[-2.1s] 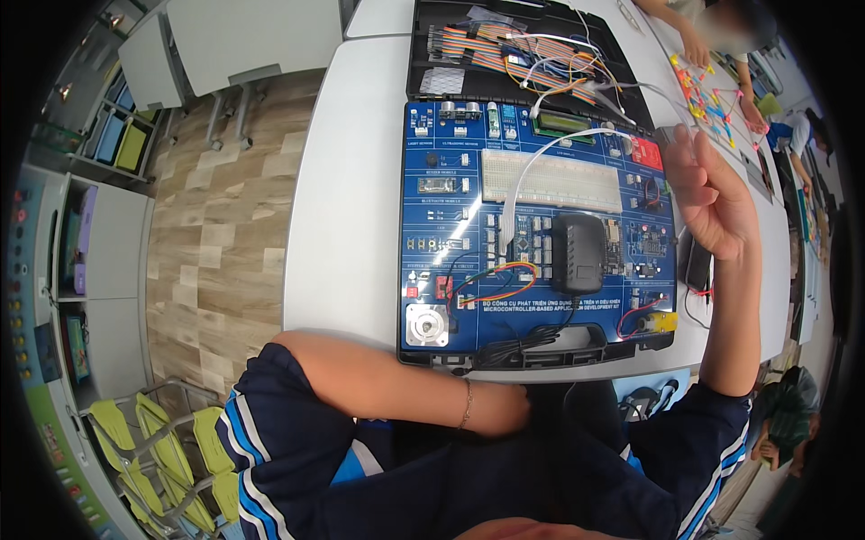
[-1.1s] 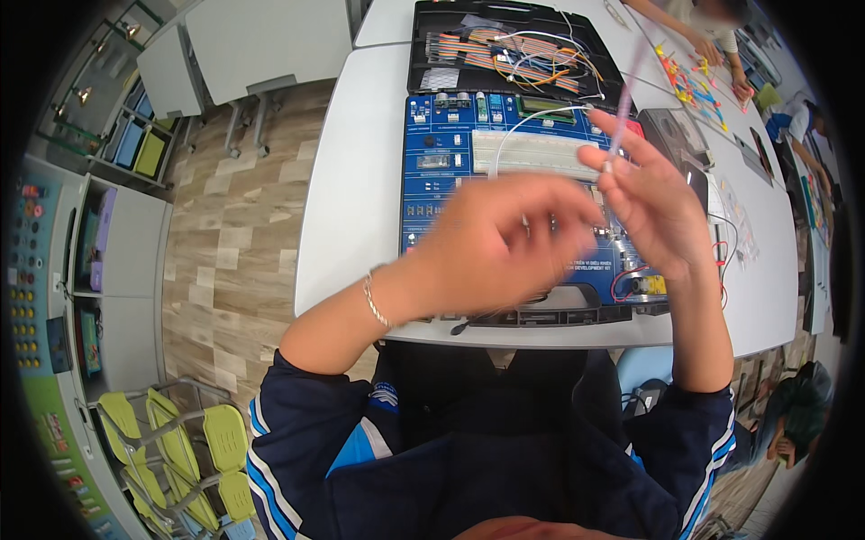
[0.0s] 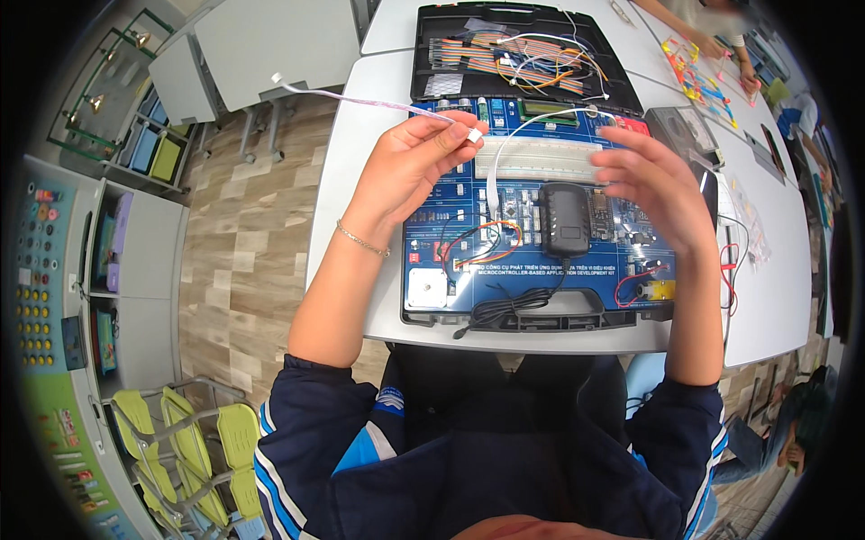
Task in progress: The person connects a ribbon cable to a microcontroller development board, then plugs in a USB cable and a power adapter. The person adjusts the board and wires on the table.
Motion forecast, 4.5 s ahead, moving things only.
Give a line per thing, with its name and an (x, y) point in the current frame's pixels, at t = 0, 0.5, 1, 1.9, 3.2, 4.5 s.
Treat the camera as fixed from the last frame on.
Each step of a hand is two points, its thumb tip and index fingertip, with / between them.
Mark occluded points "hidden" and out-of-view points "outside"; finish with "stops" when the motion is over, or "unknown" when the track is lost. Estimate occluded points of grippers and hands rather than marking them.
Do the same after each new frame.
pink and white ribbon cable: (368, 101) (351, 95) (369, 121) (357, 126) (360, 135) (362, 150)
left hand: (457, 127)/(471, 124) (438, 128)/(439, 124) (437, 156)/(423, 157) (449, 161)/(448, 158) stops
right hand: (626, 153)/(599, 129) (703, 166)/(683, 146) stops

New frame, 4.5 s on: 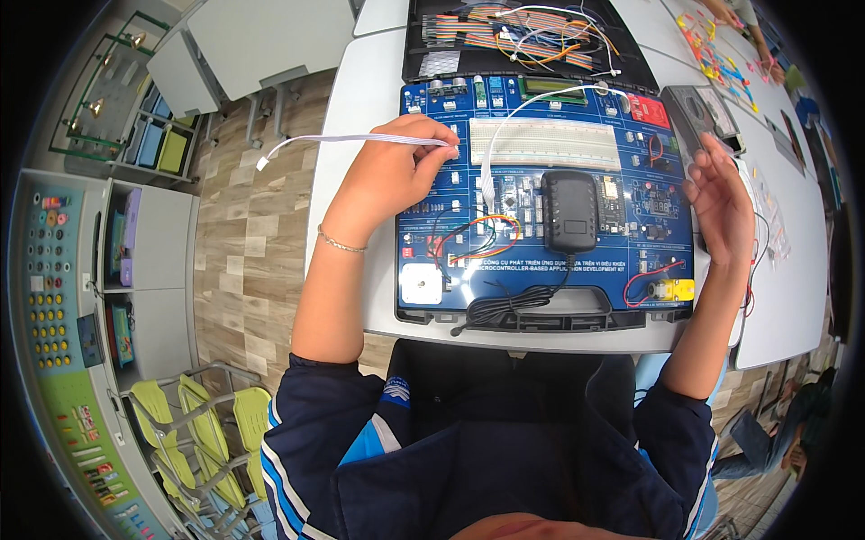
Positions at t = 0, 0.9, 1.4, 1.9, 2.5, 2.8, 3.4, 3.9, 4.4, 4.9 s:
pink and white ribbon cable: (354, 136) (421, 195) (473, 214) (472, 194) (459, 210) (411, 202) (468, 189) (495, 181) (517, 175) (531, 169)

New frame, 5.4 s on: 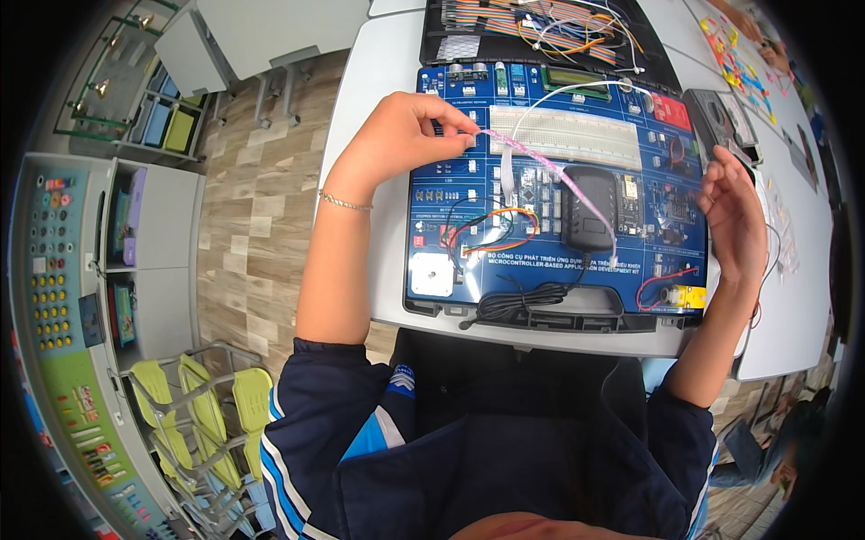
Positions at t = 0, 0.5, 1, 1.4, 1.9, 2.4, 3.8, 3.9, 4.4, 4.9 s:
pink and white ribbon cable: (556, 170) (552, 170) (557, 157) (571, 156) (580, 156) (578, 157) (559, 178) stops
left hand: (467, 145)/(470, 135) (457, 117)/(459, 108) (427, 56)/(428, 73) (435, 60)/(433, 77) (440, 62)/(436, 77) (429, 57)/(430, 78) (418, 65)/(419, 81) (417, 64)/(419, 80) (421, 65)/(424, 81) (415, 67)/(417, 83)
right hand: (730, 169)/(707, 145) (613, 249)/(611, 223) (605, 237)/(601, 227) (622, 226)/(625, 202) (636, 228)/(643, 202) (630, 232)/(643, 211) (615, 254)/(617, 226) (615, 251)/(616, 222) (618, 246)/(612, 201) (620, 247)/(620, 222)

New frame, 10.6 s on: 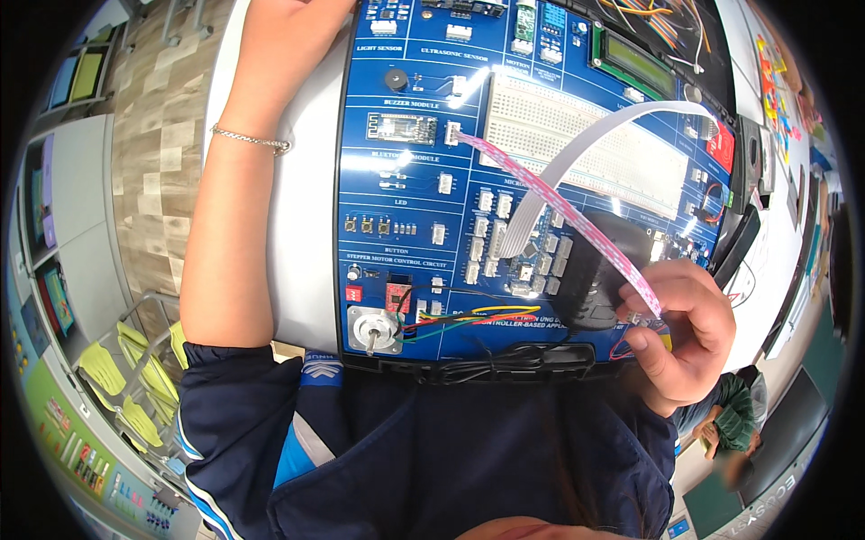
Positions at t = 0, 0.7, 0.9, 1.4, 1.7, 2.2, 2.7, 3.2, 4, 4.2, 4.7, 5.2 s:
pink and white ribbon cable: (573, 216) (573, 214) (573, 213) (577, 215) (576, 214) (578, 215) (565, 229) (557, 222) (573, 219) (596, 185) (583, 173) (584, 173)
left hand: outside/(353, 1) outside outside outside outside outside outside outside outside outside outside outside
right hand: (621, 340)/(636, 302) (626, 336)/(637, 304) (625, 331)/(636, 305) (636, 328)/(634, 319) (638, 322)/(632, 314) (636, 332)/(636, 314) (622, 337)/(633, 315) (617, 336)/(630, 312) (631, 319)/(641, 304) (617, 295)/(627, 284) (562, 264)/(553, 250) (551, 264)/(538, 255)

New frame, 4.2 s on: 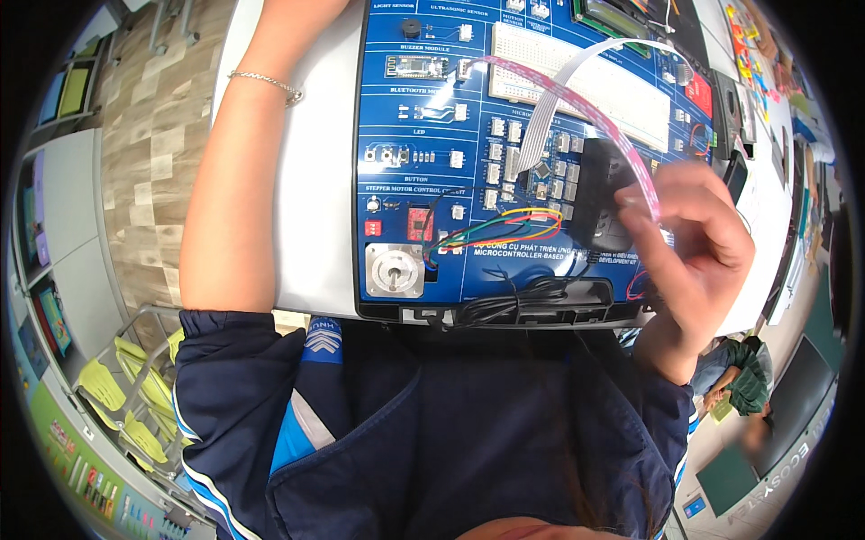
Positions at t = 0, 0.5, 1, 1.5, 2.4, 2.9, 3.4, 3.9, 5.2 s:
pink and white ribbon cable: (595, 115) (593, 101) (601, 99) (598, 97) (584, 94) (588, 96) (571, 95) (554, 100) (533, 105)
right hand: (630, 217)/(639, 198) (574, 194)/(565, 176) (564, 195)/(552, 183) (560, 192)/(549, 164) (549, 190)/(520, 153) (558, 205)/(534, 157) (554, 188)/(526, 151) (550, 191)/(514, 152) (678, 59)/(675, 21)

